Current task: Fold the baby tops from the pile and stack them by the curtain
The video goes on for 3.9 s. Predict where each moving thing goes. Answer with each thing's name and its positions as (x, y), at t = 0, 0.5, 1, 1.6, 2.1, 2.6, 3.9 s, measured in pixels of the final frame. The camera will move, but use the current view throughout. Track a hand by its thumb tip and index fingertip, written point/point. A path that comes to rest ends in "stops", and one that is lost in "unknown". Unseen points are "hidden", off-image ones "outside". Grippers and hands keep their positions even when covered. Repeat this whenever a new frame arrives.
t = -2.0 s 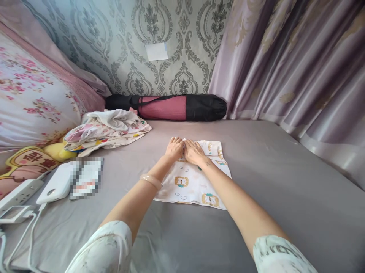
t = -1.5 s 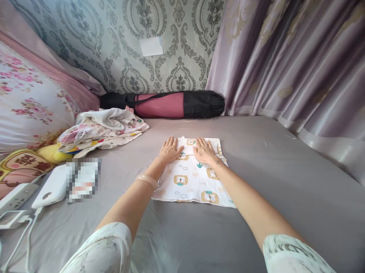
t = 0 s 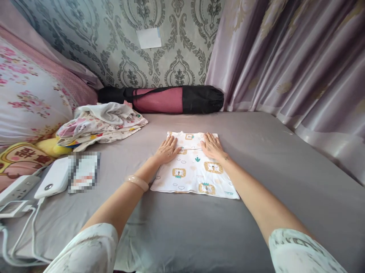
white baby top with lion print: (194, 163) (194, 163) (194, 163) (194, 163) (193, 167) (194, 158) (194, 144)
left hand: (179, 147)/(175, 139) (166, 157)/(164, 159) (168, 153)/(167, 149) (163, 170)/(161, 159) (154, 193)/(161, 181) (158, 165)/(158, 165) (168, 134)/(167, 136)
right hand: (203, 142)/(206, 135) (210, 162)/(208, 151) (213, 170)/(210, 158) (223, 187)/(215, 174) (235, 200)/(225, 191) (237, 177)/(231, 175) (220, 136)/(220, 137)

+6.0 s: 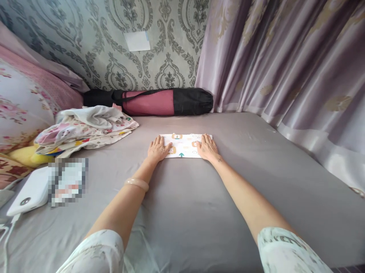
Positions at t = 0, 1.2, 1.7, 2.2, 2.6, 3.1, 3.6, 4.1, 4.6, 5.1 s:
left hand: (170, 143)/(163, 137) (172, 143)/(169, 138) (178, 145)/(175, 137) (183, 142)/(180, 136) (184, 145)/(182, 138) (167, 148)/(166, 143) (165, 148)/(162, 140) (161, 147)/(159, 140) (153, 149)/(156, 141) (152, 142)/(155, 140)
right hand: (198, 142)/(203, 136) (195, 141)/(198, 135) (191, 142)/(193, 136) (188, 140)/(189, 134) (188, 142)/(188, 136) (178, 141)/(180, 135) (176, 141)/(178, 135) (169, 142)/(172, 135) (163, 141)/(167, 135) (159, 141)/(162, 134)

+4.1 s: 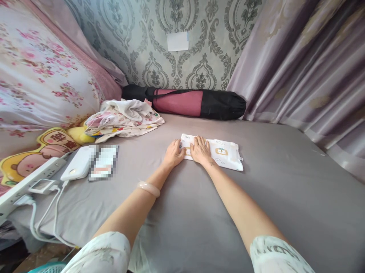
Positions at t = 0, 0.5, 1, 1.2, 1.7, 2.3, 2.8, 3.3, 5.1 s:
left hand: (184, 148)/(183, 141) (176, 148)/(179, 141) (176, 142)/(179, 139) (175, 139)/(179, 140) (180, 142)/(181, 137) (189, 150)/(190, 143) (189, 151)/(189, 143) (189, 151)/(189, 143) (190, 141)/(189, 137)
right hand: (192, 144)/(195, 137) (187, 142)/(190, 136) (183, 141)/(186, 135) (178, 142)/(181, 136) (186, 140)/(187, 134) (193, 145)/(193, 138) (205, 147)/(207, 141) (210, 147)/(211, 140) (228, 148)/(226, 143)

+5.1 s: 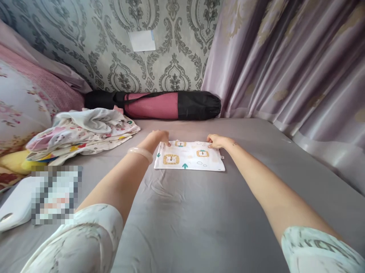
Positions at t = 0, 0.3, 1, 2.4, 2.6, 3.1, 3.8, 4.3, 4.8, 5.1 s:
white baby top with lion print: (189, 155) (189, 155) (189, 139) (185, 163) stops
left hand: (170, 147)/(168, 142) (172, 147)/(172, 141) (164, 128)/(166, 124) (182, 168)/(180, 159) (187, 175)/(182, 159) (187, 174)/(182, 160) (182, 162)/(183, 154) (183, 161)/(183, 153) (184, 164)/(182, 155) (178, 159)/(172, 151)
right hand: (209, 148)/(206, 143) (209, 148)/(207, 145) (216, 133)/(213, 129) (194, 163)/(191, 154) (189, 168)/(189, 156) (189, 166)/(188, 157) (186, 163)/(184, 152) (187, 162)/(186, 152) (189, 162)/(189, 153) (194, 157)/(197, 149)

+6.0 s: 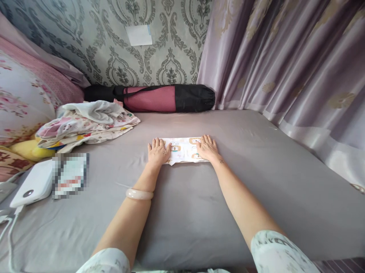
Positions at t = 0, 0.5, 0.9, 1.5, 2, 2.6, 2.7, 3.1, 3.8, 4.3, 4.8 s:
left hand: (170, 144)/(163, 141) (158, 138)/(159, 136) (156, 139)/(158, 135) (155, 140)/(157, 135) (154, 139)/(156, 135) (153, 139)/(156, 134) (153, 139)/(156, 134) (151, 139)/(154, 134) (141, 142)/(144, 134) (144, 140)/(147, 133) (178, 147)/(177, 141)
right hand: (198, 142)/(202, 137) (198, 142)/(201, 136) (195, 142)/(199, 136) (189, 145)/(191, 140) (174, 146)/(179, 139) (164, 146)/(169, 139) (162, 147)/(168, 140) (162, 147)/(167, 139) (150, 147)/(153, 139) (153, 142)/(155, 136) (183, 148)/(182, 141)

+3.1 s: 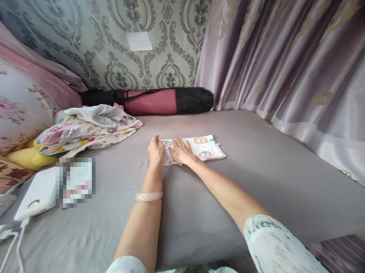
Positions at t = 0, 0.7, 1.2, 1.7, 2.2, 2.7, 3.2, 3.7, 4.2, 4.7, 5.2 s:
left hand: (158, 141)/(159, 136) (148, 144)/(149, 136) (150, 142)/(152, 135) (184, 147)/(183, 141) (185, 146)/(185, 141) (185, 147)/(182, 142) (177, 144)/(171, 141) (184, 146)/(179, 142) (190, 150)/(183, 144) (176, 150)/(173, 145) (164, 150)/(158, 154)
right hand: (169, 147)/(172, 140) (157, 148)/(158, 141) (160, 144)/(160, 137) (190, 147)/(187, 141) (188, 147)/(185, 140) unknown

